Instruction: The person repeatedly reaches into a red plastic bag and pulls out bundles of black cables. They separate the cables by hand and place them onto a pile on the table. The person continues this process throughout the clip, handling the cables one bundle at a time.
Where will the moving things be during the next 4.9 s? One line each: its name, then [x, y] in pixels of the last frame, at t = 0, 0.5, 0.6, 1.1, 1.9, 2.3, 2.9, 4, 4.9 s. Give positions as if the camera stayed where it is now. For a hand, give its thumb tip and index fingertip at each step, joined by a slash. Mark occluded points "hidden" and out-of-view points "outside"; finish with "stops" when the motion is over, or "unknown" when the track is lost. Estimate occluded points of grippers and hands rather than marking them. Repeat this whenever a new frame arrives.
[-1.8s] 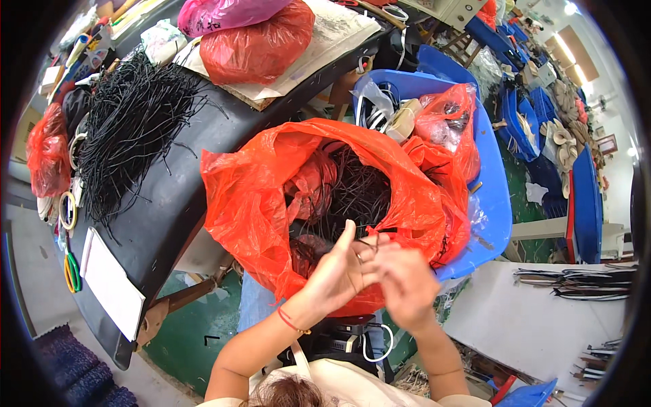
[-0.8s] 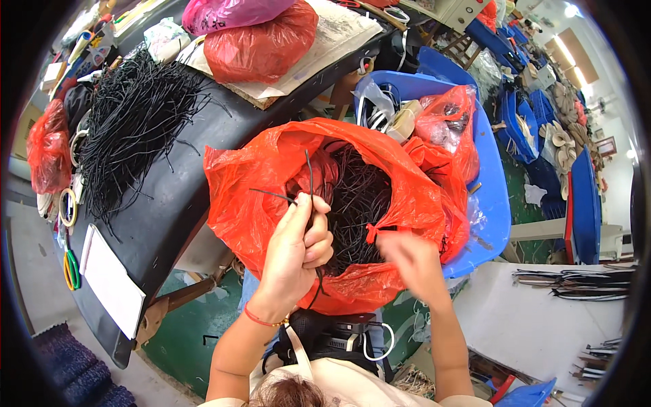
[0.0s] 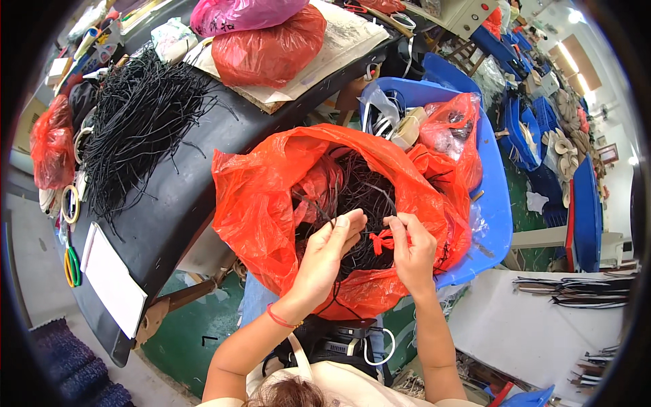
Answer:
bundle of black cables: [335, 236] [343, 231] [341, 231] [294, 230] [331, 235] [259, 232] [311, 235] [336, 248] [262, 227]
left hand: [343, 216]/[359, 212] [352, 220]/[371, 214] [345, 216]/[367, 211] [272, 196]/[299, 205] [353, 221]/[358, 221] [242, 198]/[268, 216] [314, 226]/[341, 240] [348, 236]/[361, 235] [251, 200]/[274, 233]
right hand: [393, 220]/[394, 221] [361, 240]/[361, 236] [358, 240]/[358, 236] [339, 265]/[339, 261] [378, 226]/[380, 229] [359, 261]/[357, 254] [373, 198]/[367, 191] [353, 258]/[355, 251] [370, 207]/[374, 207]

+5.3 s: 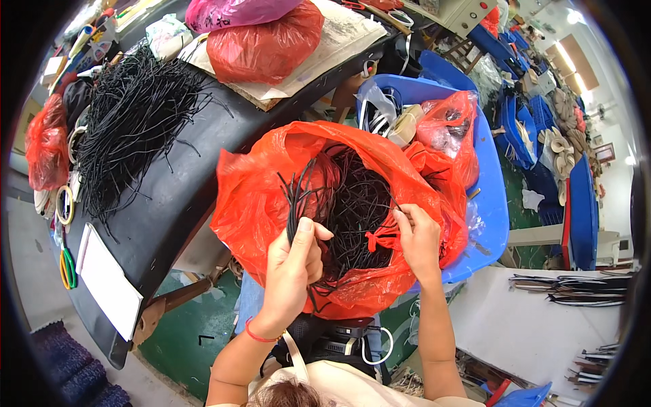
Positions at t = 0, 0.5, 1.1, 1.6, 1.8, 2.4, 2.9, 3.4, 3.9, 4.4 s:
bundle of black cables: [297, 234] [342, 255] [315, 235] [324, 244] [338, 244] [311, 235] [277, 235] [326, 241] [281, 241] [284, 240]
left hand: [303, 220]/[325, 236] [344, 230]/[364, 232] [318, 224]/[338, 237] [332, 229]/[352, 233] [346, 233]/[362, 230] [315, 219]/[337, 218] [278, 216]/[302, 225] [336, 228]/[355, 227] [277, 212]/[297, 221] [289, 224]/[309, 234]
right hand: [397, 211]/[399, 212] [373, 268]/[374, 263] [377, 208]/[383, 210] [397, 208]/[398, 205] [378, 232]/[380, 228] [343, 256]/[347, 252] [370, 202]/[374, 202] [388, 219]/[388, 213] [355, 273]/[357, 270] [372, 202]/[379, 205]

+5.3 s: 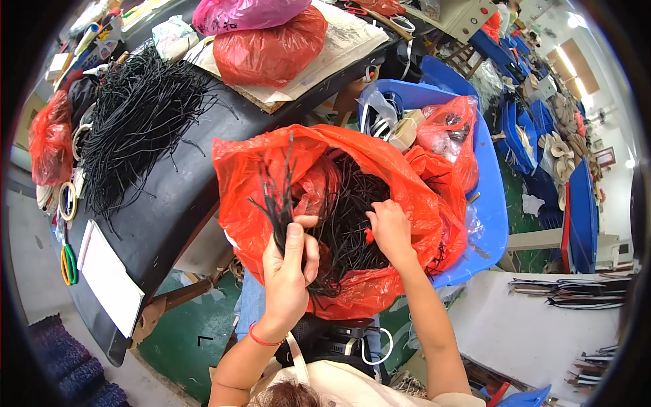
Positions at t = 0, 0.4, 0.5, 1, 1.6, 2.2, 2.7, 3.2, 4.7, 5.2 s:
bundle of black cables: [287, 236] [306, 238] [317, 243] [283, 237] [304, 239] [317, 237] [192, 230] [130, 122] hidden hidden
bundle of black cables: hidden hidden hidden hidden hidden hidden hidden hidden [334, 227] [293, 229]
left hand: [289, 225]/[314, 230] [321, 229]/[334, 233] [335, 229]/[346, 235] [288, 222]/[308, 235] [313, 225]/[333, 235] [325, 226]/[346, 233] [167, 185]/[216, 202] [136, 109]/[119, 102] [333, 221]/[342, 218] [297, 224]/[310, 232]
right hand: [370, 212]/[374, 212] [382, 208]/[385, 207] [378, 218]/[383, 215] [366, 241]/[366, 239] [379, 205]/[382, 206] [395, 201]/[397, 199] [349, 268]/[351, 254] [367, 250]/[370, 242] [371, 268]/[370, 266] [376, 206]/[382, 205]

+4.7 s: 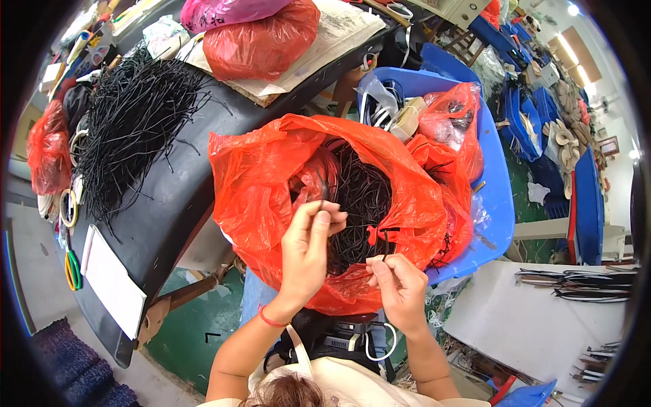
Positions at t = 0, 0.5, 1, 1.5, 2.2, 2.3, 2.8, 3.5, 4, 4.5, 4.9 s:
bundle of black cables: [334, 222] [290, 226] [307, 232] [317, 242] [305, 230] [317, 233] [352, 251] [311, 217] [309, 229] [324, 232] [277, 218]
left hand: [332, 216]/[342, 212] [295, 220]/[308, 228] [317, 228]/[327, 235] [317, 229]/[331, 237] [313, 221]/[335, 232] [327, 225]/[347, 239] [352, 227]/[374, 227] [297, 208]/[308, 222] [309, 218]/[318, 230] [335, 229]/[349, 238] [266, 201]/[286, 215]
right hand: [373, 264]/[372, 262] [378, 198]/[385, 196] [384, 195]/[391, 194] [349, 281]/[350, 272] [394, 189]/[395, 185] [401, 187]/[399, 181] [376, 292]/[370, 288] [361, 213]/[368, 208] [375, 204]/[376, 205] [343, 261]/[346, 257] [366, 199]/[372, 207]

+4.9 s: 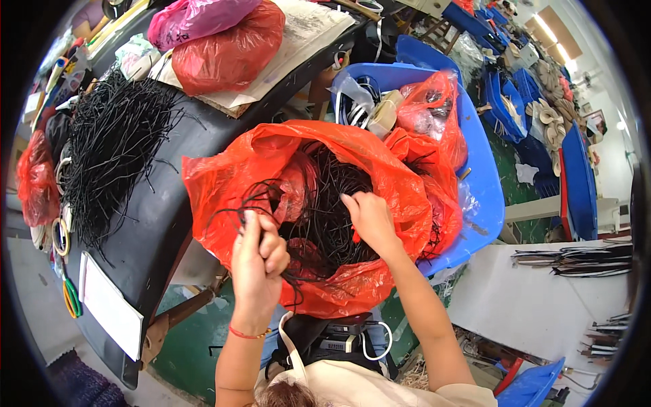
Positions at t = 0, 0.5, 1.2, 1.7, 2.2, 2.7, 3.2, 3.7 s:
bundle of black cables: [256, 229] [283, 236] [269, 240] [317, 249] [254, 235] [286, 238] [297, 238] [303, 239]
left hand: [244, 213]/[265, 225] [286, 221]/[305, 238] [270, 223]/[286, 224] [316, 232]/[337, 226] [254, 211]/[275, 217] [292, 219]/[314, 226] [303, 222]/[327, 227] [308, 224]/[332, 229]
right hand: [348, 199]/[355, 206] [374, 187]/[377, 196] [353, 189]/[351, 185] [345, 238]/[348, 235] [361, 196]/[365, 190] [363, 186]/[367, 181] [376, 187]/[380, 187] [335, 258]/[334, 255]

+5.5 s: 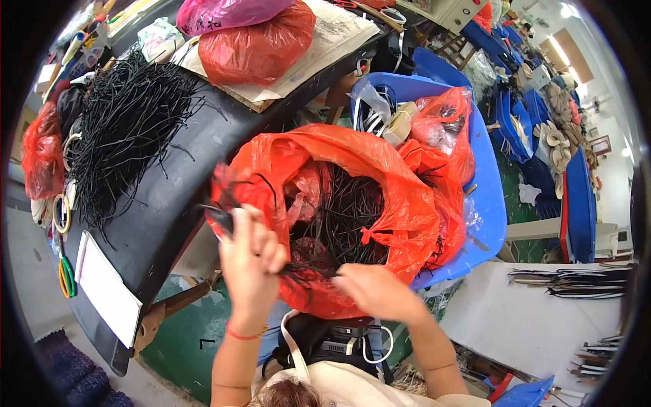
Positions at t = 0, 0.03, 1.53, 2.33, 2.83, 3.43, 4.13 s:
bundle of black cables: [247, 236] [232, 236] [128, 258] [284, 237] [238, 233] [177, 243] [266, 234]
left hand: [254, 214]/[275, 221] [237, 211]/[258, 217] [106, 223]/[129, 221] [298, 226]/[317, 239] [241, 218]/[265, 237] [154, 215]/[182, 237] [280, 219]/[296, 244]
right hand: [338, 273]/[342, 270] [351, 267]/[353, 265] [367, 213]/[367, 214] [383, 207]/[383, 208] [330, 259]/[334, 252] [354, 203]/[358, 206] [377, 196]/[374, 199]

